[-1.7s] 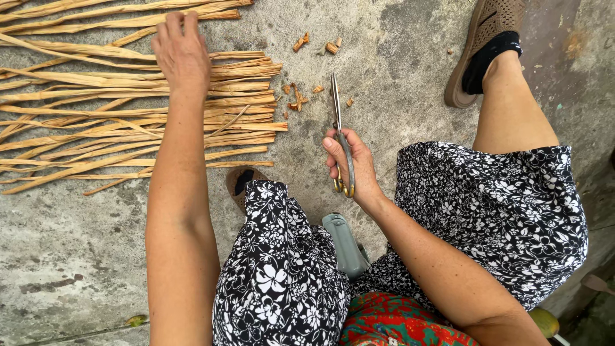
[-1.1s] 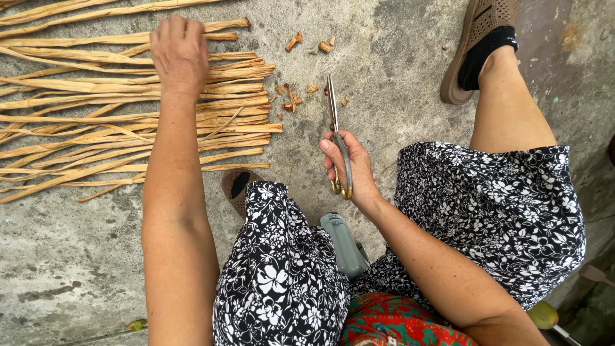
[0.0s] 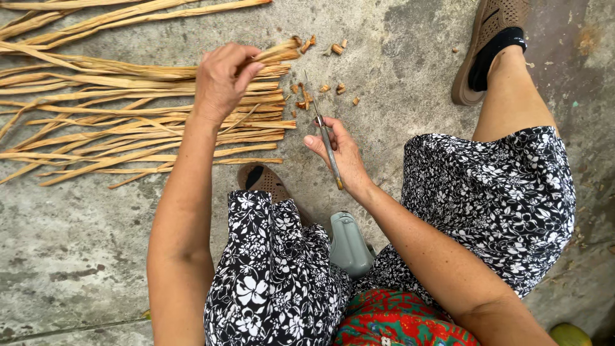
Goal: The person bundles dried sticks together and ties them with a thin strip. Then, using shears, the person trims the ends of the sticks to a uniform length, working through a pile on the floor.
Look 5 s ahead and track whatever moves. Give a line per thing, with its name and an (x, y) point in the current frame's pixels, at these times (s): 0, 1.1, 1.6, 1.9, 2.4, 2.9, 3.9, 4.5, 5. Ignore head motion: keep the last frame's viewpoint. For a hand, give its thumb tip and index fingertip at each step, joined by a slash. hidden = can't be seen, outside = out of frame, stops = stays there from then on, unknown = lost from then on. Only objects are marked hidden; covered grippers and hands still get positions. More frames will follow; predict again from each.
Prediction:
metal shears: (323, 132) (334, 123) (344, 122) (342, 119) (341, 120) (355, 112) (586, 222) outside (388, 2)
small bunch of dried stalks: (159, 71) (180, 89) (174, 83) (153, 67) (117, 38) (121, 51) hidden hidden hidden
left hand: (269, 61)/(264, 54) (294, 93)/(289, 82) (282, 83)/(279, 75) unknown
right hand: (304, 136)/(314, 120) (316, 128)/(324, 116) (325, 125)/(328, 125) (327, 123)/(328, 125) (328, 124)/(327, 126) (339, 116)/(337, 114) (564, 238)/(565, 201) outside/(609, 190) (377, 26)/outside

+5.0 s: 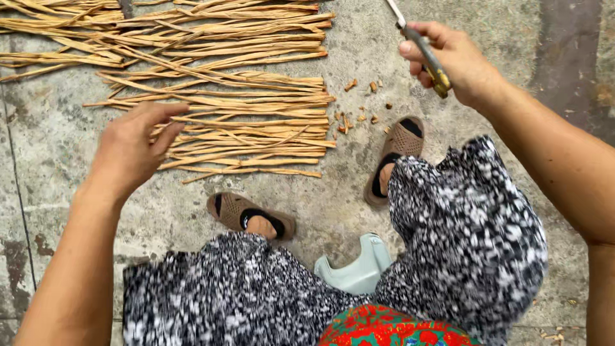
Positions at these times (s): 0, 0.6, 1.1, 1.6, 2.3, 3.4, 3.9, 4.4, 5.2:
metal shears: (411, 37) (367, 99) (372, 101) (372, 104) (373, 87) (381, 83) (384, 87) (381, 83) (383, 89)
few dried tan stalks: (211, 65) (224, 62) (228, 64) (234, 61) (263, 62) (239, 42) (235, 62) (232, 78) (229, 100)
thin dried stalks: hidden hidden hidden hidden hidden hidden hidden (231, 58) (235, 77)
left hand: (181, 129)/(182, 112) (286, 78)/(285, 59) (284, 74)/(283, 68) (292, 70)/(293, 65) (333, 59)/(332, 58) (305, 63)/(316, 59) (267, 68)/(266, 50) unknown
right hand: (403, 49)/(403, 32) (365, 103)/(364, 102) (370, 104)/(369, 103) (369, 107)/(367, 107) (363, 91)/(370, 78) (374, 87)/(373, 86) (378, 91)/(377, 90) (374, 87)/(373, 88) (378, 93)/(376, 94)

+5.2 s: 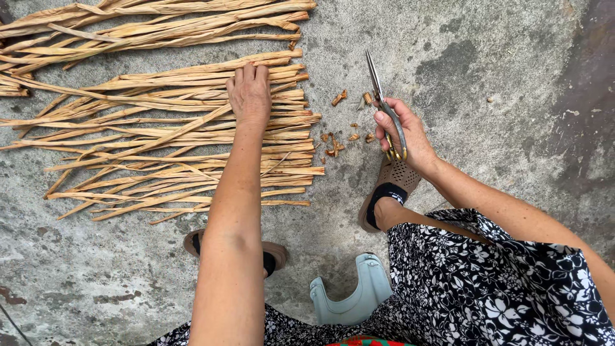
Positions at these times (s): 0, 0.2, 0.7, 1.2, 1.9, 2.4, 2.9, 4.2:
metal shears: (382, 104) (382, 104) (361, 111) (364, 103) (379, 109) (379, 112) (371, 115) (379, 105)
thin dried stalks: (187, 85) (191, 84) (200, 83) (220, 89) (170, 75) (185, 90) hidden hidden
thick dried stalk: (192, 70) (192, 70) (192, 70) (192, 70) (192, 70) (195, 69) (203, 77) (171, 38)
left hand: (265, 74)/(264, 69) (267, 74)/(266, 70) (291, 68)/(287, 70) (322, 81)/(318, 74) (273, 84)/(281, 78) (260, 63)/(256, 54) (286, 53)/(280, 53) (284, 39)/(294, 21)
right hand: (377, 113)/(373, 107) (376, 113)/(372, 107) (351, 128)/(358, 104) (354, 115)/(359, 99) (370, 114)/(369, 110) (371, 119)/(369, 115) (361, 128)/(366, 110) (367, 112)/(371, 104)

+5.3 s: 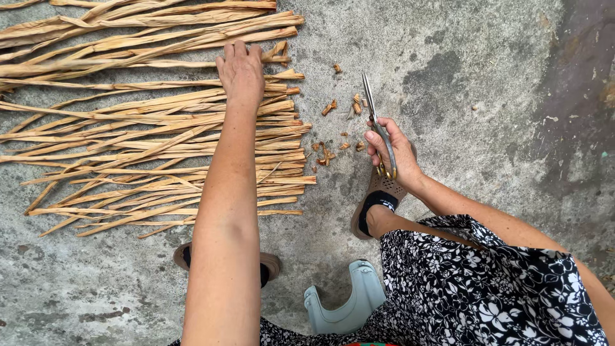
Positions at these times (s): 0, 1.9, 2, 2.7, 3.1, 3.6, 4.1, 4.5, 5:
metal shears: (376, 125) (362, 117) (362, 117) (368, 122) (368, 123) (366, 122) (369, 124) stops
long bent dried stalk: (149, 63) hidden hidden (169, 87) (161, 88) (143, 93) stops
dried stalk with reddish tip: hidden (174, 45) (174, 45) (174, 45) (174, 45) (174, 45) (176, 50) (174, 56) (173, 60)
right hand: (367, 133)/(367, 127) (356, 124)/(352, 121) (356, 124)/(352, 121) (360, 128)/(358, 124) (362, 131)/(358, 128) (360, 130)/(358, 127) (364, 132)/(361, 128) stops

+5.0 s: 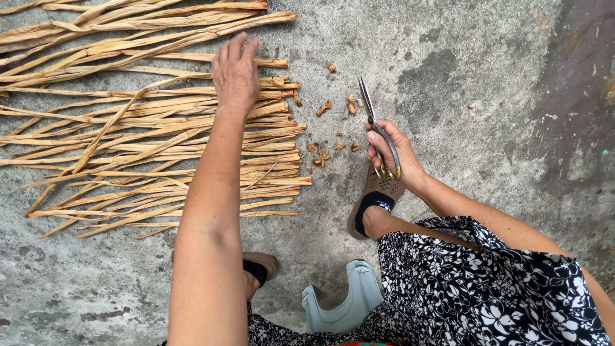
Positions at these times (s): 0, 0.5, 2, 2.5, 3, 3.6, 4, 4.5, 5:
metal shears: (375, 126) (374, 125) (351, 86) (348, 92) (367, 93) (381, 111) (387, 121) (377, 113) (358, 58)
bunch of pale dried stalks: (168, 42) (163, 53) (175, 117) (182, 114) outside (158, 78) (158, 78) (158, 78) hidden
bunch of brown-tipped dried stalks: (133, 21) (133, 21) (133, 21) (133, 21) (133, 21) (133, 21) (116, 30) (100, 45) hidden
left hand: (254, 54)/(258, 32) (245, 52)/(247, 37) (275, 70)/(270, 58) (283, 78)/(279, 68) outside (242, 39)/(235, 12) (229, 38)/(238, 4) (232, 25)/(226, 17) outside
right hand: (367, 134)/(365, 131) (367, 132)/(364, 129) (336, 102)/(341, 75) (333, 107)/(341, 77) (353, 104)/(358, 84) (371, 119)/(372, 103) (377, 127)/(378, 116) (368, 122)/(369, 108) (340, 89)/(342, 39)

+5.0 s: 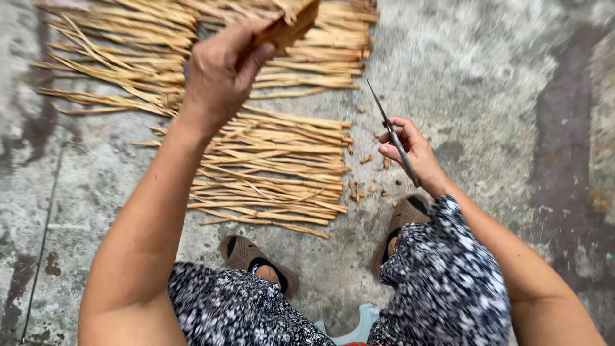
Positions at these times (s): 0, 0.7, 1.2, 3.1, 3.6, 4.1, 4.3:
metal shears: (394, 135) (355, 149) (412, 147) (536, 189) outside outside outside
bunch of brown-tipped dried stalks: (235, 62) (201, 326) (232, 344) hidden (256, 108) (266, 112) (270, 109)
left hand: (270, 44)/(272, 26) (296, 129)/(301, 117) (334, 136)/(335, 118) unknown
right hand: (380, 149)/(386, 124) (335, 170)/(342, 133) (387, 165)/(399, 135) (556, 223)/(511, 188) outside outside outside

